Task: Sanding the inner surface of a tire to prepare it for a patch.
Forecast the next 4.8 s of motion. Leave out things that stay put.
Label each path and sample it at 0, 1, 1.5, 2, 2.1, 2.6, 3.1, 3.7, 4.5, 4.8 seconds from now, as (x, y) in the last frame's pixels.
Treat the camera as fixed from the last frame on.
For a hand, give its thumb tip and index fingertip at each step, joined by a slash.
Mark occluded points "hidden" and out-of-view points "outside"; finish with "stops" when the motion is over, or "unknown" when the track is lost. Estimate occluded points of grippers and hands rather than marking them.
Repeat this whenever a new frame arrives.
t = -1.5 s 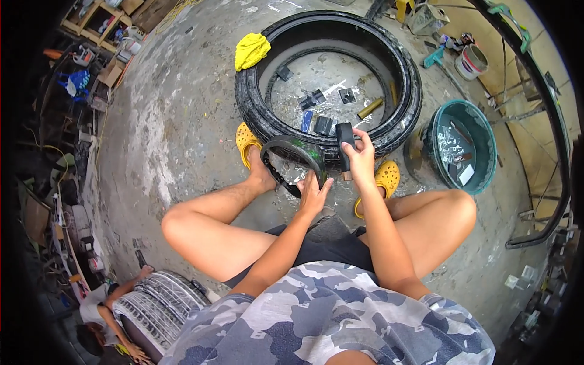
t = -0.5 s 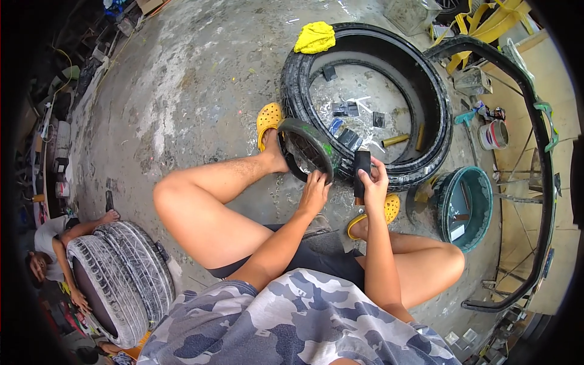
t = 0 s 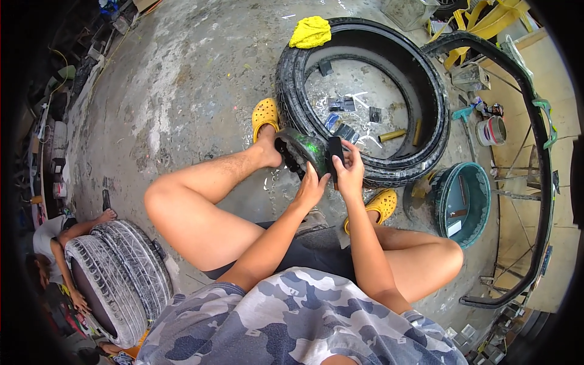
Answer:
black sandpaper sheet: (336, 157) (328, 149) (310, 130) (327, 164) (326, 158) (317, 132) (330, 168) (322, 147) (331, 160) (348, 150)
left hand: (329, 173)/(314, 156) (294, 118)/(293, 118) (292, 117)/(297, 121) (289, 118)/(294, 119) (291, 118)/(295, 118) (290, 115)/(294, 114) (292, 115)/(295, 114) (290, 115)/(292, 113) (291, 117)/(294, 116) (293, 119)/(297, 128)
right hand: (335, 157)/(343, 141) (328, 154)/(331, 133) (317, 140)/(315, 121) (326, 166)/(323, 149) (324, 160)/(321, 143) (321, 144)/(318, 127) (327, 164)/(325, 148) (325, 153)/(323, 135) (330, 160)/(330, 143) (344, 145)/(350, 135)

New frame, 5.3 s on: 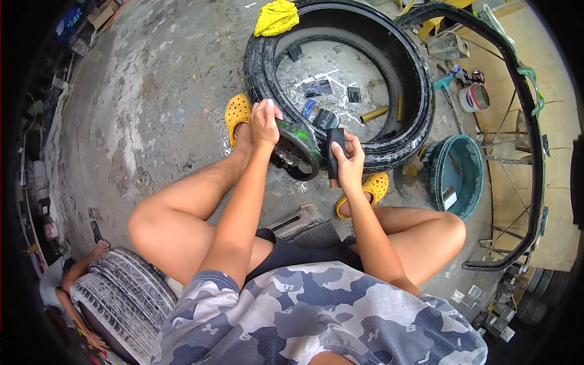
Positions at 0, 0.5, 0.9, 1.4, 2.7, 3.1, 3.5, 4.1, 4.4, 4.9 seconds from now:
black sandpaper sheet: (336, 150) (309, 117) (314, 131) (322, 141) (322, 160) (299, 119) (295, 110) (314, 131) (315, 144) (289, 108)
left hand: (268, 101)/(276, 119) (275, 108)/(278, 121) (277, 106)/(279, 122) (280, 105)/(282, 121) (281, 104)/(283, 117) (282, 102)/(285, 113) (282, 103)/(286, 112) (284, 103)/(289, 111) (280, 103)/(286, 113) (269, 103)/(269, 99)
right hand: (332, 143)/(338, 132) (310, 128)/(310, 109) (315, 138)/(315, 121) (318, 137)/(321, 123) (318, 151)/(321, 134) (300, 129)/(304, 112) (297, 121)/(302, 103) (307, 129)/(307, 112) (310, 140)/(308, 122) (294, 117)/(287, 101)

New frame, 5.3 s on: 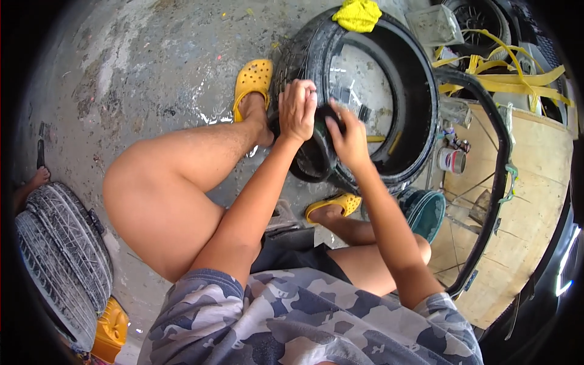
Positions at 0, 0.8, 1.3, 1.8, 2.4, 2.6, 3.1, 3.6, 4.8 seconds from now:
black ring-shaped part with green patches: (315, 151) (318, 152) (317, 152) (315, 153) (312, 154) (312, 156) (311, 153) (307, 155) (302, 153)
black sandpaper sheet: (331, 119) (350, 146) (344, 122) (341, 150) (336, 155) (323, 111) (333, 153) (329, 128) (324, 121)
right hand: (333, 125)/(335, 108) (344, 142)/(348, 124) (341, 129)/(348, 114) (339, 144)/(343, 126) (331, 146)/(335, 127) (325, 120)/(329, 100) (329, 145)/(341, 127) (326, 130)/(337, 111) (326, 136)/(336, 118)

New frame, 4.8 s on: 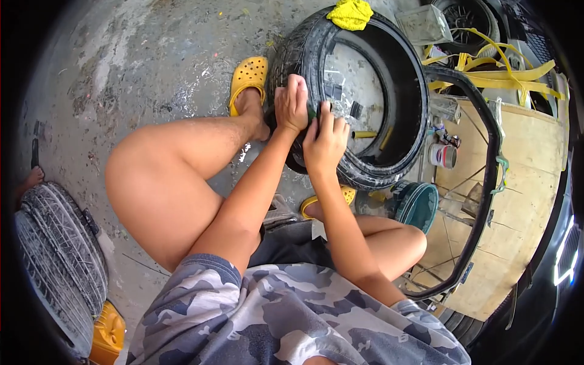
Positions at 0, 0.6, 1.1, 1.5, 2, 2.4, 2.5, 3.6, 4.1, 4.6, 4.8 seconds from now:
black ring-shaped part with green patches: (297, 149) (299, 149) (305, 148) (304, 148) (310, 146) (314, 148) (318, 152) (309, 153) (312, 146) (308, 148) (314, 150)
black sandpaper sheet: (319, 117) (316, 132) (325, 125) (329, 138) (336, 139) (442, 178) (442, 201) (393, 165) (394, 157) (394, 213) (395, 206)
left hand: (304, 88)/(306, 88) (303, 86)/(306, 88) (300, 87)/(303, 88) (303, 87)/(304, 88) (309, 89)/(309, 91) (314, 104)/(312, 99) (318, 122)/(319, 106) (316, 123)/(317, 114) (312, 166)/(321, 140) (304, 162)/(315, 135) (301, 173)/(313, 148)
right hand: (321, 132)/(330, 114) (317, 134)/(327, 116) (322, 130)/(331, 113) (329, 139)/(335, 122) (335, 136)/(341, 121) (443, 172)/(444, 167) (442, 191)/(440, 189) (389, 164)/(384, 161) (393, 163)/(392, 158) (398, 205)/(395, 205) (392, 205)/(389, 203)

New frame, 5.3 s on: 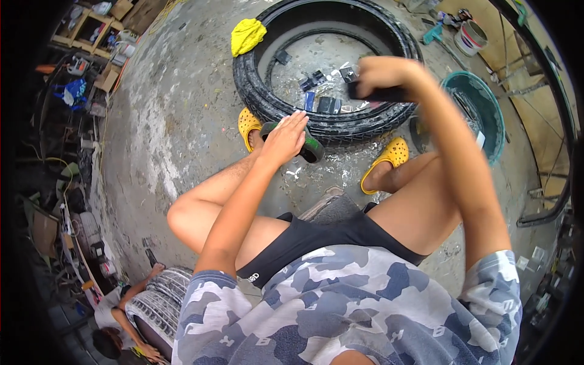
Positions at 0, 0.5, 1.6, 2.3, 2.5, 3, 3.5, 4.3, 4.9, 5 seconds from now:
black sandpaper sheet: (376, 92) (322, 153) (325, 135) (335, 132) (338, 133) (342, 132) (338, 133) (426, 74) (478, 63) (480, 65)
wooden sanding stick: hidden (336, 175) (343, 153) (334, 161) (337, 162) (336, 163) (338, 165) (420, 127) (479, 100) (478, 102)
left hand: (301, 134)/(305, 119) (311, 137)/(311, 125) (307, 131)/(308, 124) (317, 133)/(318, 121) (319, 135)/(320, 123) (321, 133)/(323, 122) (322, 131)/(324, 120) (376, 111)/(373, 101) (413, 108)/(408, 96) (413, 110)/(407, 97)
right hand: (363, 95)/(366, 94) (314, 144)/(314, 130) (340, 119)/(332, 108) (328, 133)/(321, 145) (334, 125)/(323, 142) (341, 124)/(322, 138) (342, 122)/(324, 135) (412, 85)/(411, 77) (469, 59)/(466, 55) (467, 58)/(463, 53)

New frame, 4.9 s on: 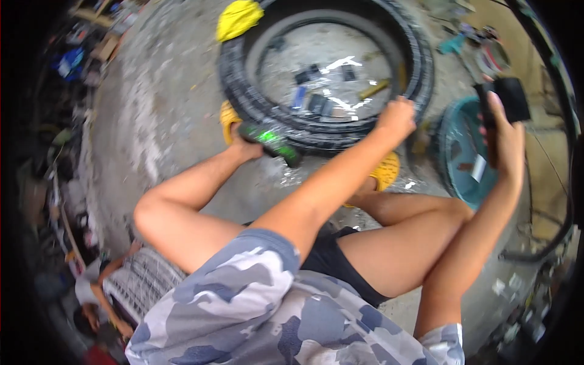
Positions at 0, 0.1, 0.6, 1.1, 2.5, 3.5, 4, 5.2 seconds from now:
black ring-shaped part with green patches: (269, 144) (269, 144) (269, 144) (269, 144) (269, 144) (269, 144) (269, 144) (282, 140)
black sandpaper sheet: (504, 100) (505, 104) (498, 100) (491, 102) (489, 96) (488, 99) (482, 95) (320, 120)
wooden sanding stick: (493, 144) (491, 146) (487, 144) (483, 148) (482, 145) (480, 149) (477, 145) hidden
small white soap piece: hidden hidden (276, 137) (273, 138) (272, 130) (261, 108) (235, 97) (243, 96)
left hand: (414, 125)/(411, 110) (415, 127)/(411, 112) (284, 140)/(276, 130) (276, 140)/(269, 132) (272, 137)/(272, 130) (258, 113)/(254, 106) (231, 99)/(232, 96) (269, 134)/(273, 115)
right hand: (495, 94)/(491, 86) (493, 92)/(488, 83) (484, 89)/(484, 83) (473, 91)/(472, 85) (473, 97)/(472, 92) (470, 99)/(466, 104) (466, 96)/(465, 108) (302, 124)/(315, 107)

